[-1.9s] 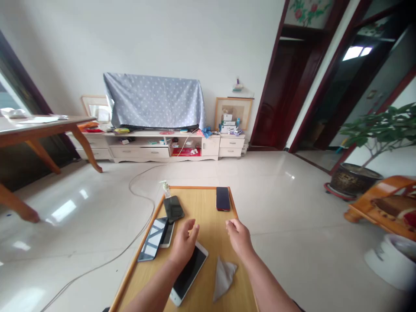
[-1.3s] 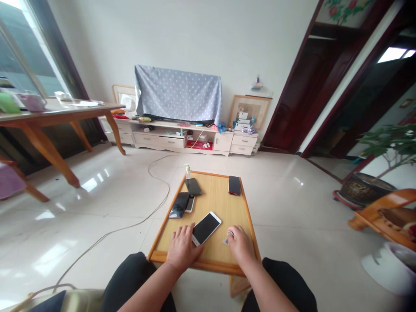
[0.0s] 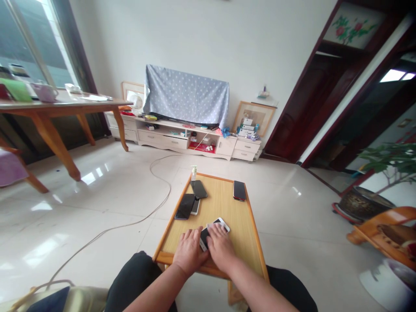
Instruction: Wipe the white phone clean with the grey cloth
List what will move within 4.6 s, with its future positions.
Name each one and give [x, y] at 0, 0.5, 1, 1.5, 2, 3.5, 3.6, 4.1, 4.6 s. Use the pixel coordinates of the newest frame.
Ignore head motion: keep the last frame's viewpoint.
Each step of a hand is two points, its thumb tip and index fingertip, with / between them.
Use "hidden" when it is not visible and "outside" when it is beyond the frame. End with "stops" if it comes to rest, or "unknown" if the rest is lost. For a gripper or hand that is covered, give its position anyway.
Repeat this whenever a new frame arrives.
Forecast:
grey cloth: [218, 228] [209, 226] [217, 232] [224, 222] [218, 221] [214, 229] [221, 220] [211, 234] [211, 234]
right hand: [209, 238]/[208, 226] [203, 235]/[201, 223] [216, 243]/[210, 233] [220, 231]/[217, 222] [213, 229]/[210, 220] [210, 239]/[206, 229] [215, 230]/[213, 221] [206, 251]/[201, 238] [206, 247]/[200, 236]

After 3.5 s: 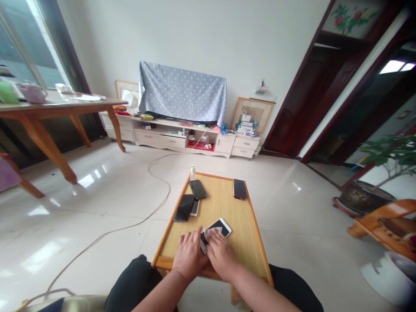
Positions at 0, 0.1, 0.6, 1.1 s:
grey cloth: [214, 232] [221, 222] [211, 238] [211, 238]
right hand: [210, 244]/[206, 232] [215, 233]/[213, 223] [207, 257]/[200, 243] [206, 253]/[200, 241]

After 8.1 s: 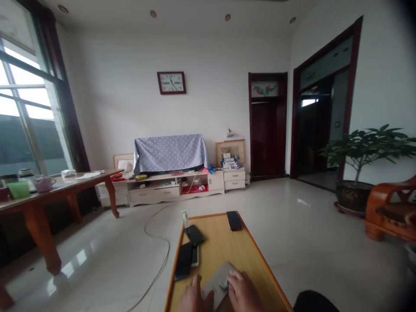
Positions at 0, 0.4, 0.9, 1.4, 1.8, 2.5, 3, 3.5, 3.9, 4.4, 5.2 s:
grey cloth: [226, 282] [226, 278] [227, 274] [223, 277] [207, 292] [219, 266] [212, 274] [204, 284] [216, 270] [205, 290] [225, 277]
left hand: [208, 294]/[203, 276] [214, 304]/[203, 280] [214, 305]/[206, 291] [213, 307]/[204, 295] [207, 306]/[199, 278] [212, 308]/[196, 275] [209, 307]/[197, 276] [209, 311]/[196, 276] [207, 309]/[196, 278] [204, 308]/[198, 281] [211, 311]/[201, 286]
right hand: [233, 283]/[226, 280] [230, 280]/[227, 267] [223, 284]/[222, 273] [221, 278]/[218, 268] [209, 304]/[205, 297] [215, 277]/[211, 268] [210, 287]/[206, 274] [205, 295]/[199, 282] [213, 288]/[208, 274] [208, 299]/[201, 288] [224, 294]/[221, 281]

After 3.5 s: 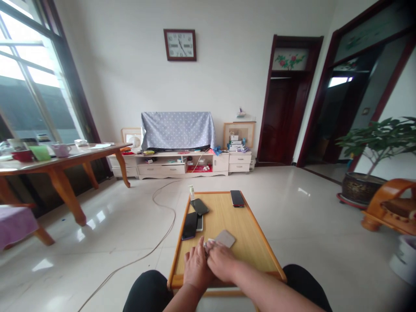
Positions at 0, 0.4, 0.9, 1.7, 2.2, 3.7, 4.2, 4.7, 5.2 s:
grey cloth: [209, 244] [220, 235] [211, 248] [228, 241] [217, 255] [221, 232] [222, 233] [231, 241] [229, 238]
left hand: [213, 263]/[202, 238] [211, 262]/[203, 239] [209, 261]/[204, 241] stops
right hand: [210, 252]/[205, 242] [217, 248]/[213, 237] [213, 255]/[207, 246] [227, 253]/[224, 244] [219, 260]/[213, 260] [219, 238]/[215, 236] [221, 240]/[216, 238] [232, 251]/[229, 244] unknown

